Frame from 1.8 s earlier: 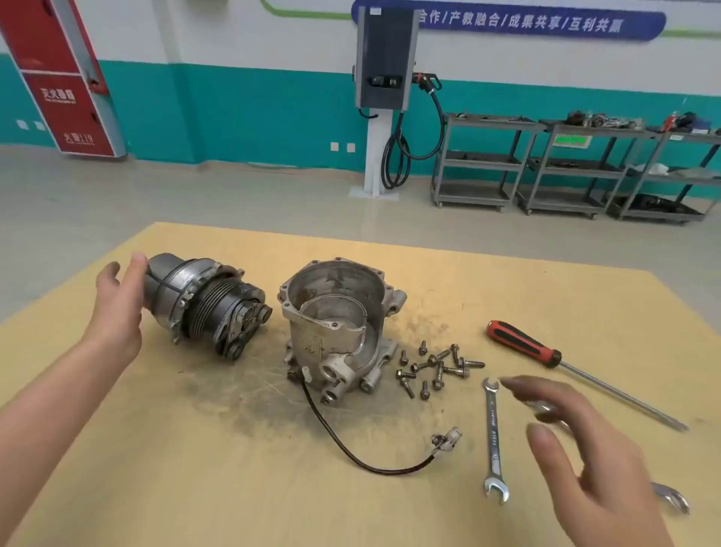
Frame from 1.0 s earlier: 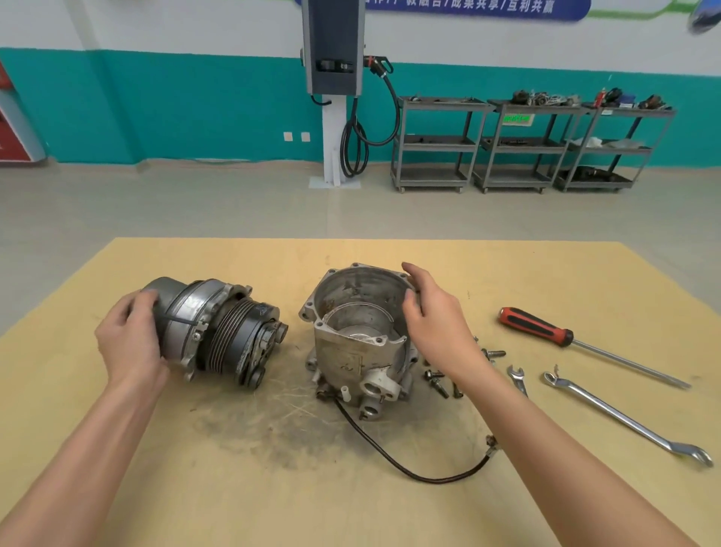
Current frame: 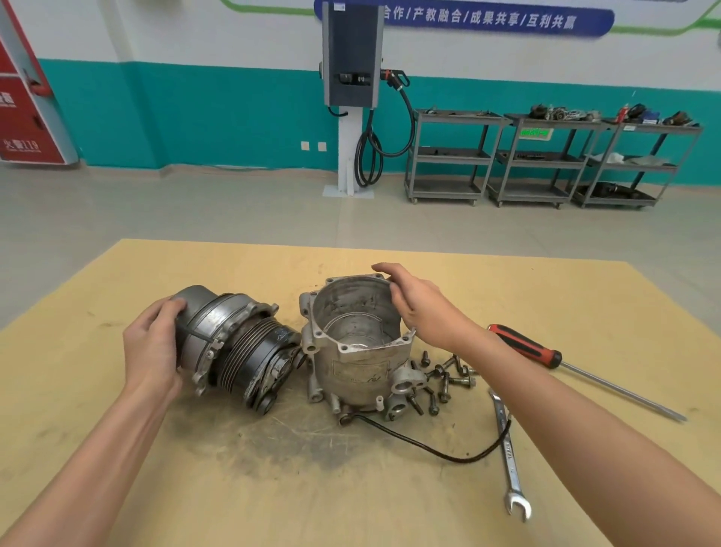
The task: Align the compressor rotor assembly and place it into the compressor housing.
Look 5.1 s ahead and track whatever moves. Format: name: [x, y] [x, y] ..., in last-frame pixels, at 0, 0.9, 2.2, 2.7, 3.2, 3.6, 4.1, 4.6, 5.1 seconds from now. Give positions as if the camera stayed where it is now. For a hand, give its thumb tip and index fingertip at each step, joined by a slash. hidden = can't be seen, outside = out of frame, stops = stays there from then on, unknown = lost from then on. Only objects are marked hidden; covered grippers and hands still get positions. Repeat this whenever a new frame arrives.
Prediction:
compressor rotor assembly with pulley: [243, 353] [262, 354] [239, 347] [237, 351] [253, 355] [256, 352] [252, 354] [249, 353] [261, 356]
gray round scroll rotor piece: [194, 309] [207, 315] [171, 310] [168, 253] [207, 305] [208, 310] [209, 312] [216, 308] [217, 307]
silver compressor housing with black cable: [359, 342] [374, 334] stops
left hand: [182, 297]/[188, 299] [164, 295]/[175, 293] [155, 279]/[167, 290] [153, 223]/[163, 245] [202, 283]/[216, 298] [212, 294]/[225, 310] [202, 308]/[231, 312] [214, 309]/[249, 320] [216, 307]/[250, 320]
right hand: [391, 281]/[374, 266] [414, 250]/[409, 229] [230, 372]/[245, 300] [229, 374]/[245, 303] [239, 387]/[273, 302] [237, 387]/[272, 303] [239, 385]/[269, 304] [217, 393]/[257, 319] [241, 401]/[297, 320]

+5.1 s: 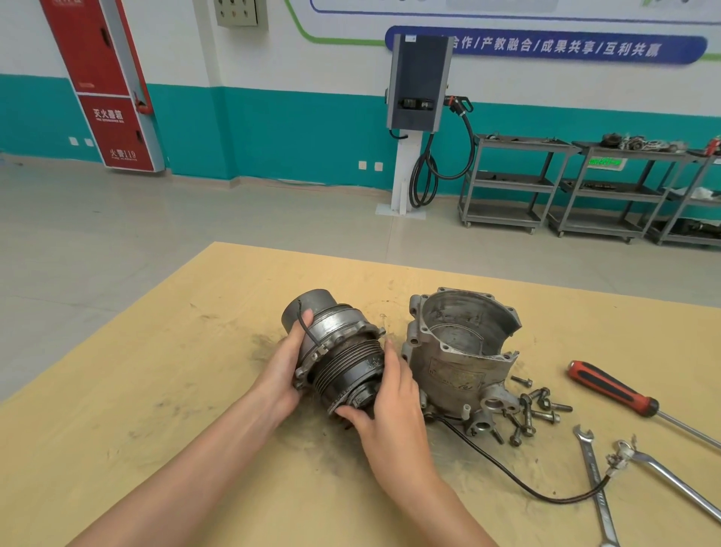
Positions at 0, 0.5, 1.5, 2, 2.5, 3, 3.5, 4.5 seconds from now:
compressor rotor assembly with pulley: [344, 361] [334, 359] [324, 364] [317, 366] [313, 365] [321, 369] [325, 371] [294, 382]
gray round scroll rotor piece: [311, 310] [330, 302] [351, 308] [348, 306] [353, 307] [362, 310] [372, 315] [344, 329]
left hand: [315, 310]/[337, 325] [324, 308]/[343, 330] [322, 305]/[334, 332] [301, 391]/[274, 368] [336, 393]/[296, 364] [340, 404]/[312, 364] [349, 406]/[313, 367] [305, 435]/[243, 357]
right hand: [332, 400]/[388, 331] [311, 407]/[375, 342] [282, 434]/[337, 349] [316, 342]/[347, 293] [321, 324]/[325, 295] [333, 331]/[340, 298] [343, 341]/[367, 302] [318, 378]/[352, 329]

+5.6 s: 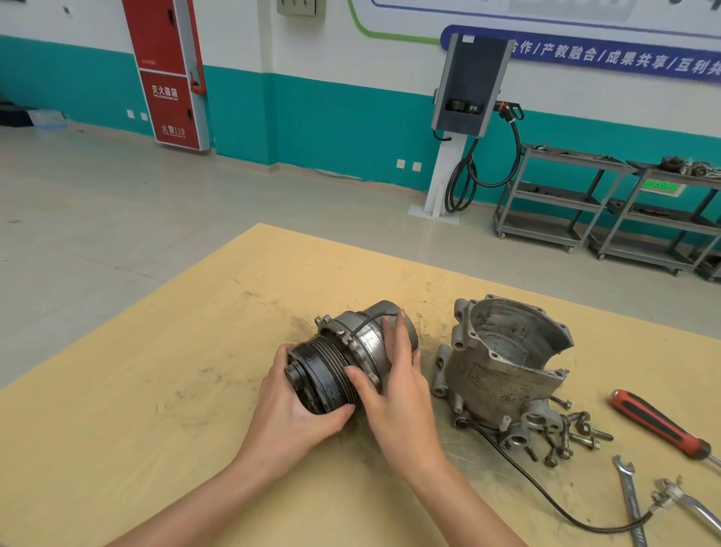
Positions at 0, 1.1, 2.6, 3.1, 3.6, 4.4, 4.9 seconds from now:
compressor rotor assembly with pulley: [336, 364] [349, 354] [377, 353] [384, 343] [370, 343] stops
gray round scroll rotor piece: [391, 324] [399, 343] [369, 410] [372, 410] [374, 410] [365, 412] [365, 412]
left hand: [355, 410]/[320, 353] [346, 404]/[317, 303] [400, 373]/[388, 300] [399, 377]/[329, 266] [376, 427]/[342, 353] [351, 452]/[351, 377] [321, 361]/[341, 351]
right hand: [345, 361]/[404, 307] [366, 359]/[425, 322] [414, 357]/[427, 363] [445, 401]/[441, 379] [489, 457]/[474, 436] [458, 449]/[442, 426] [418, 389]/[411, 377]

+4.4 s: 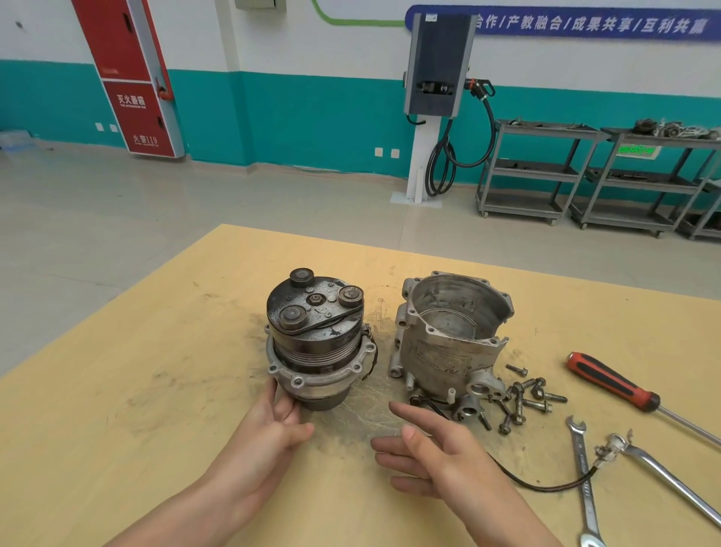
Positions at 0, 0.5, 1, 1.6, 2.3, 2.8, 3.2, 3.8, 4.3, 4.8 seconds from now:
left hand: [303, 440]/[300, 366] [273, 354]/[293, 343] [289, 328]/[317, 338] [292, 344]/[318, 343] [292, 344]/[318, 343] [290, 328]/[321, 338] stops
right hand: [399, 426]/[386, 405] [362, 371]/[362, 361] [353, 358]/[360, 349] [360, 353]/[355, 343] [364, 351]/[356, 341] [333, 373]/[362, 359] [385, 369]/[386, 339] [319, 410]/[358, 360] [352, 382]/[380, 326] [357, 402]/[369, 336]

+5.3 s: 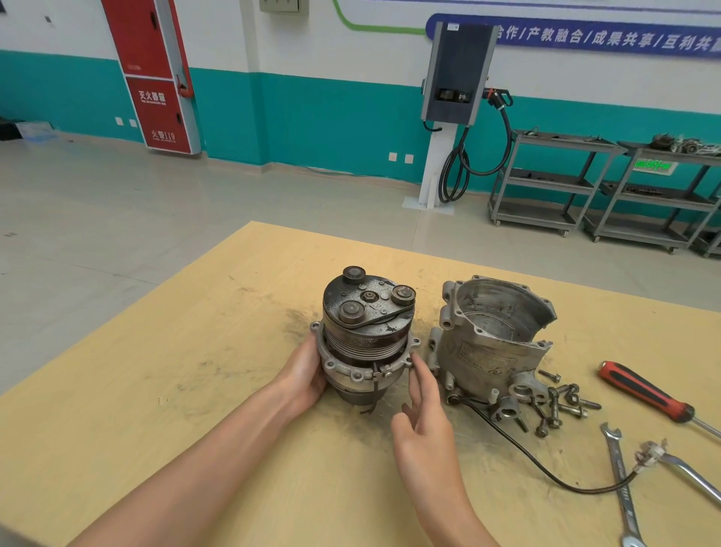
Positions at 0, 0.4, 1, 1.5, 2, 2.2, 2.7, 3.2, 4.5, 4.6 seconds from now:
left hand: [331, 325]/[361, 336] [331, 322]/[362, 334] [333, 322]/[362, 334] [334, 324]/[362, 334] [326, 319]/[358, 332] [328, 319]/[359, 331] [308, 308]/[336, 310] [322, 313]/[354, 313] [321, 299]/[355, 295] [323, 301]/[354, 297]
right hand: [396, 419]/[408, 348] [391, 419]/[408, 352] [377, 402]/[408, 348] [382, 403]/[411, 348] [365, 424]/[393, 357] [364, 418]/[404, 356] [416, 333]/[420, 324] [407, 316]/[392, 316] [415, 306]/[390, 304] [416, 307]/[389, 305]

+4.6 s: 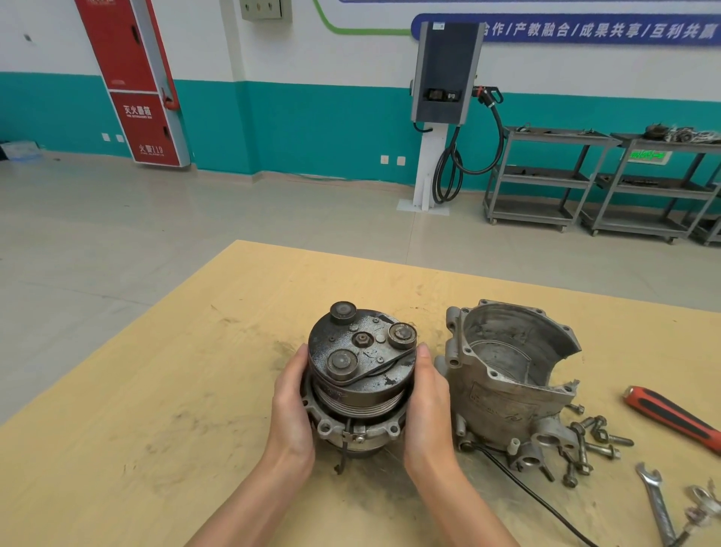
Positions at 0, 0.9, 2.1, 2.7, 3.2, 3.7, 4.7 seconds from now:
compressor rotor assembly with pulley: [360, 374] [361, 375] [357, 379] [357, 379] [365, 350] [364, 364] [364, 384]
gray round scroll rotor piece: [359, 451] [358, 457] [360, 455] [355, 449] [356, 430] [359, 437] [362, 453]
left hand: [309, 343]/[344, 339] [366, 438]/[344, 348] [357, 449]/[322, 338] [336, 468]/[320, 364] [365, 461]/[328, 353] [331, 451]/[335, 369] [305, 446]/[345, 381]
right hand: [417, 345]/[386, 338] [344, 421]/[375, 335] [349, 423]/[296, 306] [346, 407]/[306, 323] [355, 368]/[314, 293] [353, 388]/[313, 307] [357, 410]/[306, 332]

